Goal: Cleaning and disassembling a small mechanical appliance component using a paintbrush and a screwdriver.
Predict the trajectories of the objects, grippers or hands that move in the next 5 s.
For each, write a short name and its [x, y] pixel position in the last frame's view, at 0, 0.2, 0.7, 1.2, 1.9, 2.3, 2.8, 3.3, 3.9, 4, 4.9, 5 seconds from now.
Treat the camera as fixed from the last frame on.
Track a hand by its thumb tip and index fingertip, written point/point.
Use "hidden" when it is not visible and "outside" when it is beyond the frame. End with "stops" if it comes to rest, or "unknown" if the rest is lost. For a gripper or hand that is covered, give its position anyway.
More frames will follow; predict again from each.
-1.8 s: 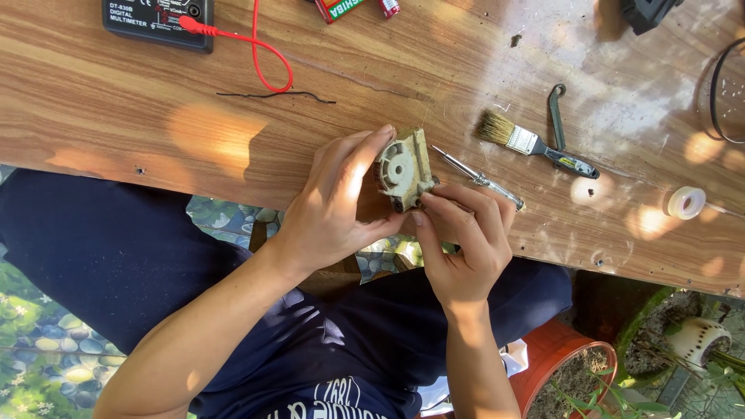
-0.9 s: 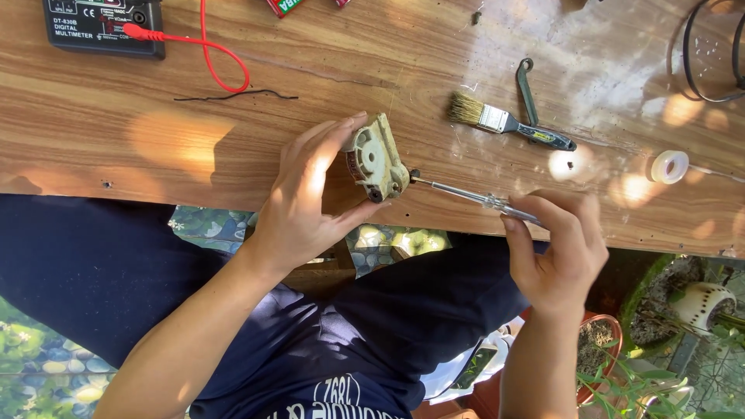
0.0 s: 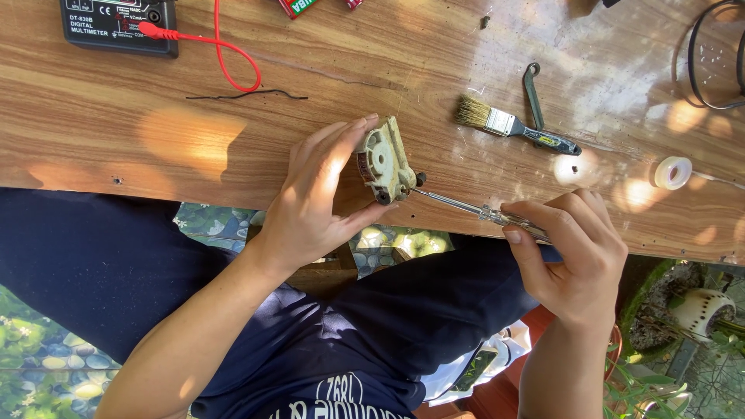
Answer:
beige plastic gearbox component: [387, 162] [386, 163] [389, 165] [373, 154] [373, 154] [373, 154] [373, 154] [373, 154] [373, 154] [373, 154] [378, 147] [377, 146]
clear-handled tester screwdriver: [487, 213] [487, 216] [481, 212] [506, 130] [537, 165] [529, 163] [577, 144] [554, 141] [468, 145] [465, 144] stops
small dark screw: [405, 190] [404, 191] hidden hidden hidden hidden hidden hidden hidden hidden [383, 180] [383, 181]
left hand: [393, 205]/[365, 127] [394, 205]/[364, 127] [398, 206]/[374, 131] [412, 193]/[347, 103] [293, 239]/[306, 223] [336, 250]/[345, 241] [362, 244]/[366, 241] [411, 247]/[411, 246] [404, 254]/[421, 247] [388, 202]/[393, 192] [372, 184]/[377, 178] [372, 186]/[377, 180]
right hand: [503, 227]/[512, 209] [503, 230]/[511, 210] [496, 233]/[501, 210] [532, 156]/[521, 138] [542, 184]/[533, 166] [532, 178]/[521, 159] [562, 170]/[544, 156] [552, 167]/[526, 156] [474, 158]/[487, 150] [471, 160]/[483, 151] [468, 158]/[480, 147] [469, 156]/[481, 145]

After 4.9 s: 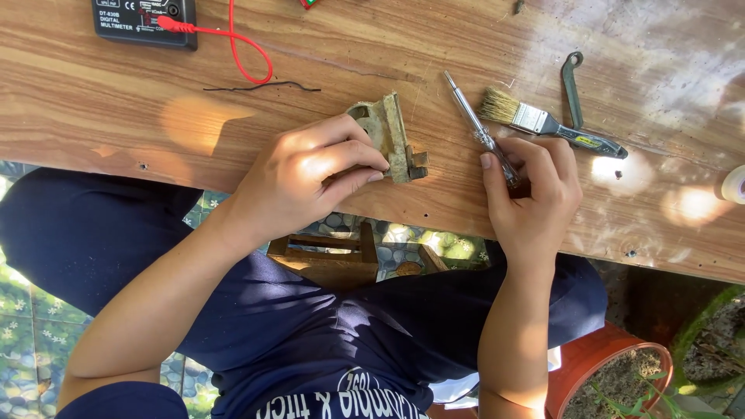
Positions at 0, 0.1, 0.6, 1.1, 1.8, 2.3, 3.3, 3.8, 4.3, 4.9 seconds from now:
beige plastic gearbox component: [387, 137] [387, 137] [389, 138] [388, 138] [399, 111] [405, 72] [411, 73] [412, 73] [424, 78] [428, 89]
clear-handled tester screwdriver: [483, 135] [484, 134] [487, 133] [487, 134] [488, 135] [524, 147] [500, 169] [503, 171] [506, 166] [504, 161]
small dark screw: [385, 172] [385, 174] [385, 176] [384, 176] hidden hidden [418, 117] [420, 118] [424, 117] [433, 116]
left hand: [374, 176]/[378, 170] [374, 178]/[378, 172] [370, 180]/[374, 174] [370, 180]/[377, 176] [392, 152]/[398, 148] [405, 114]/[408, 111] [408, 114]/[407, 113] [408, 117]/[408, 112] [421, 113]/[409, 117] [406, 122]/[424, 104]
right hand: [487, 154]/[501, 142] [488, 152]/[501, 140] [489, 155]/[503, 145] [489, 155]/[503, 145] [490, 155]/[504, 145] [524, 176]/[538, 167] [502, 185]/[516, 181] [500, 184]/[518, 182] [503, 186]/[518, 178] [503, 185]/[514, 176]

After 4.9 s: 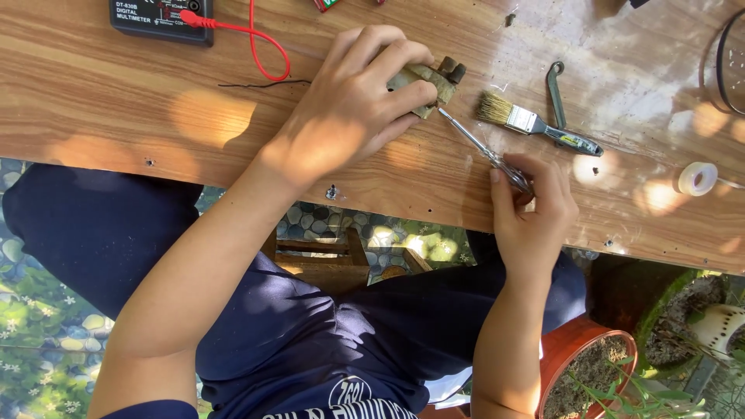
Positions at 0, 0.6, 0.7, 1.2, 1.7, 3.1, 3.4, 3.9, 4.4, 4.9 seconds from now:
beige plastic gearbox component: [426, 84] [397, 126] [397, 136] [388, 140] [389, 138] [392, 140] [394, 139] [400, 149] [377, 149] [387, 150]
clear-handled tester screwdriver: [490, 155] [472, 136] stops
small dark screw: [435, 106] [407, 152] [405, 154] [416, 175] hidden hidden hidden hidden hidden [495, 214]
left hand: [409, 113]/[428, 94] [382, 158]/[403, 133] [380, 166]/[400, 118] [378, 139]/[403, 113] [402, 167]/[399, 127] [383, 158]/[404, 135] [388, 161]/[404, 135] [395, 195]/[413, 135] [381, 209]/[389, 77] [371, 188]/[392, 95]
right hand: [496, 172]/[507, 163] [417, 159]/[417, 148] [414, 157]/[414, 149] [424, 181]/[424, 179] [418, 175]/[419, 179] [418, 176]/[419, 176] [416, 176]/[417, 173] [529, 27]/[534, 35] [501, 8]/[503, 2] [494, 222]/[506, 212]

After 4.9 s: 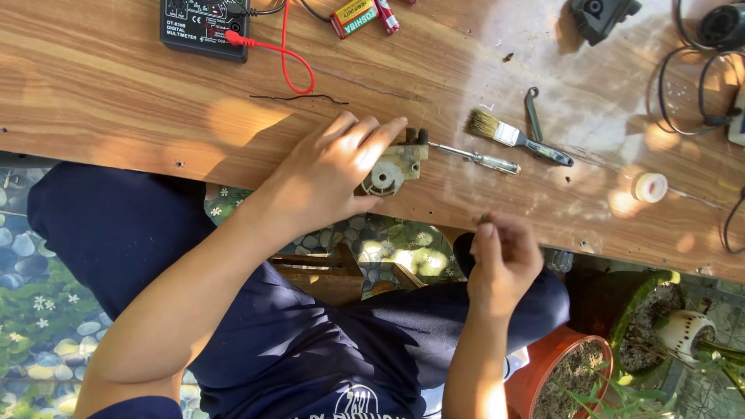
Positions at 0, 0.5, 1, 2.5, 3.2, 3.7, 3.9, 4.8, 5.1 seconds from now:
beige plastic gearbox component: [392, 164] [416, 138] [410, 209] [386, 151] [387, 154] [391, 147] [391, 151] stops
small dark screw: [483, 220] [567, 304] [545, 324] [425, 163] [414, 160] [413, 165] [411, 168] hidden hidden
left hand: [377, 198]/[399, 118] [349, 178]/[387, 55] [343, 242]/[395, 106] [378, 206]/[387, 115] [389, 165]/[394, 113] [389, 166]/[390, 111] [393, 175]/[389, 133] [395, 170]/[403, 124] [395, 169]/[402, 126]
right hand: [483, 227]/[492, 218] [566, 313]/[576, 308] [549, 336]/[572, 326] [428, 169]/[434, 160] [417, 164]/[421, 155] [413, 172]/[421, 164] [413, 174]/[421, 170] [414, 168]/[420, 163] [412, 172]/[417, 157]

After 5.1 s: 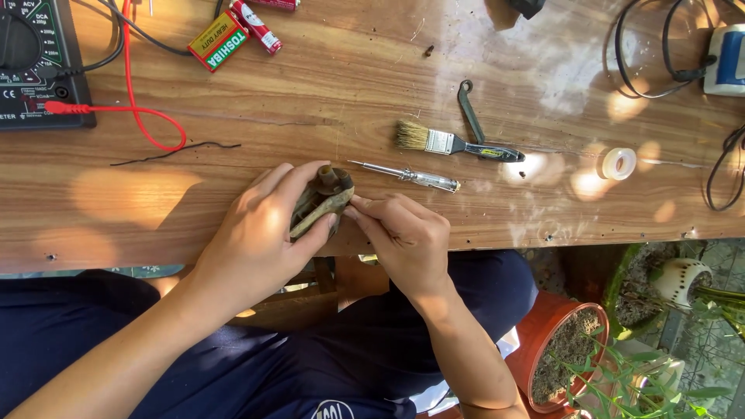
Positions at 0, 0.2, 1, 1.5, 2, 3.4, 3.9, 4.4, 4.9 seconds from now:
beige plastic gearbox component: [322, 201] [325, 199] [323, 201] [323, 194] [322, 191] [317, 189] stops
black-handled paintbrush: [458, 144] [458, 144] [458, 144] [458, 144] [458, 144] [457, 146] [632, 160] [586, 181] [677, 241]
small dark screw: hidden hidden [352, 198] [351, 189] [354, 185] [336, 178] stops
left hand: [327, 220]/[325, 166] [329, 218]/[327, 165] [330, 215]/[325, 162] [330, 208]/[327, 161] [333, 206]/[330, 159] [322, 200]/[323, 157] stops
right hand: [353, 213]/[354, 196] [354, 209]/[355, 197] [351, 206]/[361, 191] [349, 201]/[361, 186] [349, 196]/[363, 178] [510, 169]/[522, 146] outside/[705, 195] [604, 180]/[622, 174] outside

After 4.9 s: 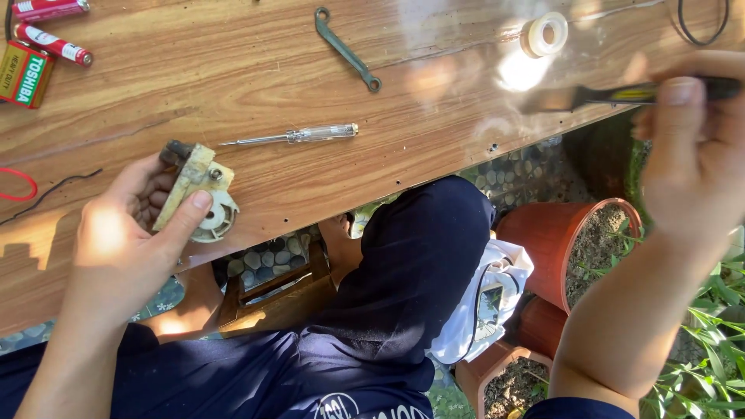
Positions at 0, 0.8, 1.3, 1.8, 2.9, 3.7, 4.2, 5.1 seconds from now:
beige plastic gearbox component: [197, 192] [195, 192] [197, 197] [192, 187] [183, 202] [183, 197] [181, 198] [189, 198]
clear-handled tester screwdriver: [291, 136] [291, 136] [291, 136] [291, 136] [297, 142] [289, 189] [282, 189] [300, 187]
black-handled paintbrush: [600, 95] [706, 91] outside [695, 74] [369, 21] stops
small dark screw: [215, 175] [212, 173] [213, 179] [213, 171] [204, 187] [204, 186] [200, 187] [224, 213]
left hand: [202, 200]/[186, 156] [200, 200]/[185, 158] [203, 205]/[186, 162] [202, 198]/[190, 150] [192, 214]/[167, 163] [201, 208]/[165, 167] [197, 208]/[164, 166] [205, 207]/[167, 169]
right hand: [682, 81]/[682, 67] outside/[736, 82] outside [729, 143]/[720, 132] [318, 151]/[306, 128] [313, 205]/[337, 167] [302, 201]/[330, 161] [328, 205]/[321, 190]

